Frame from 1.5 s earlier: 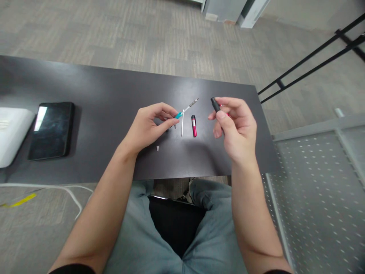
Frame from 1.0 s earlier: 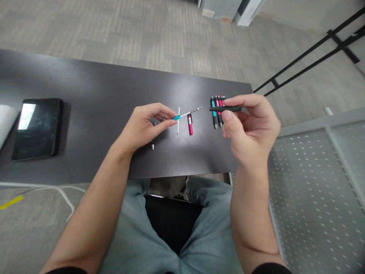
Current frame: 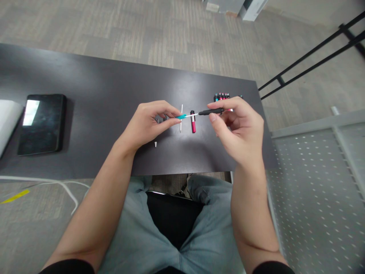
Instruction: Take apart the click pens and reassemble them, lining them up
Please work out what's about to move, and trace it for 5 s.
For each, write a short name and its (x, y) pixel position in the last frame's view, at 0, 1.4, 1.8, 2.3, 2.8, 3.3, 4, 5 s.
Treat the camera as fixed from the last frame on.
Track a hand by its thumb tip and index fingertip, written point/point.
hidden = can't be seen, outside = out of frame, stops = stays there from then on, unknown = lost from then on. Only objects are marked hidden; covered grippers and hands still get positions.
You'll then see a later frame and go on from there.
black pen grip section: (212, 111) (197, 118) (197, 119) (197, 119) (197, 118) (196, 119) (197, 119) (201, 117)
right hand: (207, 115)/(206, 110) (193, 123)/(199, 119) (190, 125)/(197, 120) (191, 123)/(198, 121) (192, 122)/(199, 121) (187, 125)/(199, 123) (188, 126)/(198, 122) (195, 121)/(200, 116)

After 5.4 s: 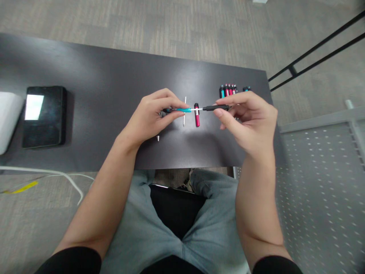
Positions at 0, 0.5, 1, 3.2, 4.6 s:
teal pen barrel: (178, 110) (177, 108) (173, 104) (182, 111) (182, 111)
white ink refill with spring: (199, 110) (201, 108) (197, 102) (216, 118) (199, 116)
black pen grip section: (217, 107) (236, 103) (202, 133) (187, 134) (187, 134)
left hand: (182, 112)/(188, 109) (178, 111)/(184, 108) (176, 107)/(180, 105) (190, 113)/(184, 113) (194, 124)/(189, 115)
right hand: (211, 111)/(214, 106) (227, 108)/(237, 98) (200, 137)/(206, 134) (217, 126)/(225, 107) (204, 118)/(192, 115)

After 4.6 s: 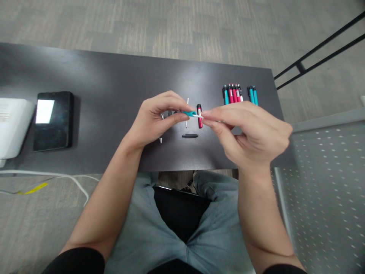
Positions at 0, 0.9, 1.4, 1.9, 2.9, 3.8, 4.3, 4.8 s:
teal pen barrel: (184, 113) (175, 109) (171, 107) (168, 90) (149, 85) (167, 84) (163, 86) (164, 90)
white ink refill with spring: (201, 117) (202, 112) (199, 114) (189, 116) (196, 110) (204, 105) (204, 107) (204, 112)
left hand: (196, 125)/(191, 117) (190, 114)/(180, 101) (186, 113)/(167, 89) (175, 91)/(164, 81) (158, 91)/(146, 74) (154, 70)/(154, 60) (154, 72)/(154, 63) (149, 67)/(151, 66)
right hand: (207, 119)/(194, 117) (200, 114)/(201, 112) (194, 116)/(196, 117) (186, 121)/(188, 122) (199, 116)/(199, 118) (204, 109)/(204, 111) (205, 112)/(203, 113) (206, 118)/(204, 117)

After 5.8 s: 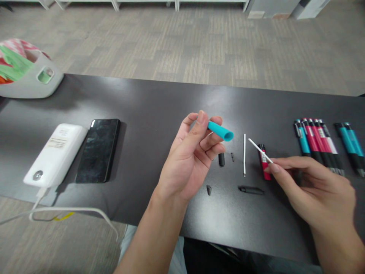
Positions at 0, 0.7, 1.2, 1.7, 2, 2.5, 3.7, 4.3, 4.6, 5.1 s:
teal pen barrel: (218, 130) (220, 130) (220, 130) (219, 130) (208, 121) (216, 129) (220, 132) (198, 135) (198, 131) (196, 126)
left hand: (194, 102)/(202, 105) (201, 100)/(203, 102) (200, 99)/(203, 109) (210, 102)/(203, 114) (193, 99)/(198, 109) (206, 100)/(202, 116) (226, 108)/(201, 117) (211, 131)/(193, 125) (210, 134)/(188, 122) (213, 132)/(190, 124)

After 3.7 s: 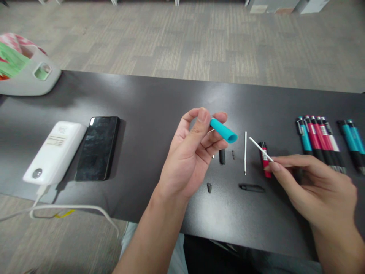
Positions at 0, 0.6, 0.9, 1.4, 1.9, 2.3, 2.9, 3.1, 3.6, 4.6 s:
teal pen barrel: (221, 129) (199, 133) (198, 128) (197, 123) (201, 125) (205, 130) (208, 127) (214, 127) (210, 120) (198, 116)
left hand: (228, 105)/(202, 114) (212, 128)/(193, 122) (211, 132)/(189, 120) (214, 130)/(191, 121) (218, 137)/(201, 132) (255, 91)/(216, 83) (224, 82)/(189, 88) (211, 68)/(196, 94) (198, 69)/(194, 107) (202, 87)/(188, 113)

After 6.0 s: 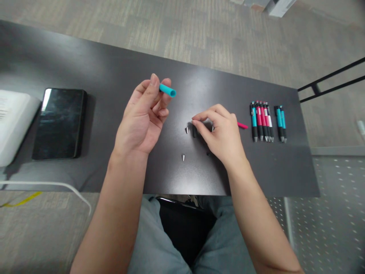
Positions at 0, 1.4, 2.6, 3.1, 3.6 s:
teal pen barrel: (166, 90) (221, 108) (220, 110) (218, 109) (216, 108)
small white click mechanism piece: hidden (260, 127) (261, 129) (259, 129) (249, 130)
left hand: (155, 75)/(153, 83) (211, 92)/(218, 98) (217, 81)/(212, 86) (210, 87)/(212, 87) (210, 85)/(209, 84)
right hand: (194, 120)/(192, 122) (237, 120)/(246, 126) (242, 123)/(245, 132) (238, 127)/(244, 131) (237, 120)/(239, 129)

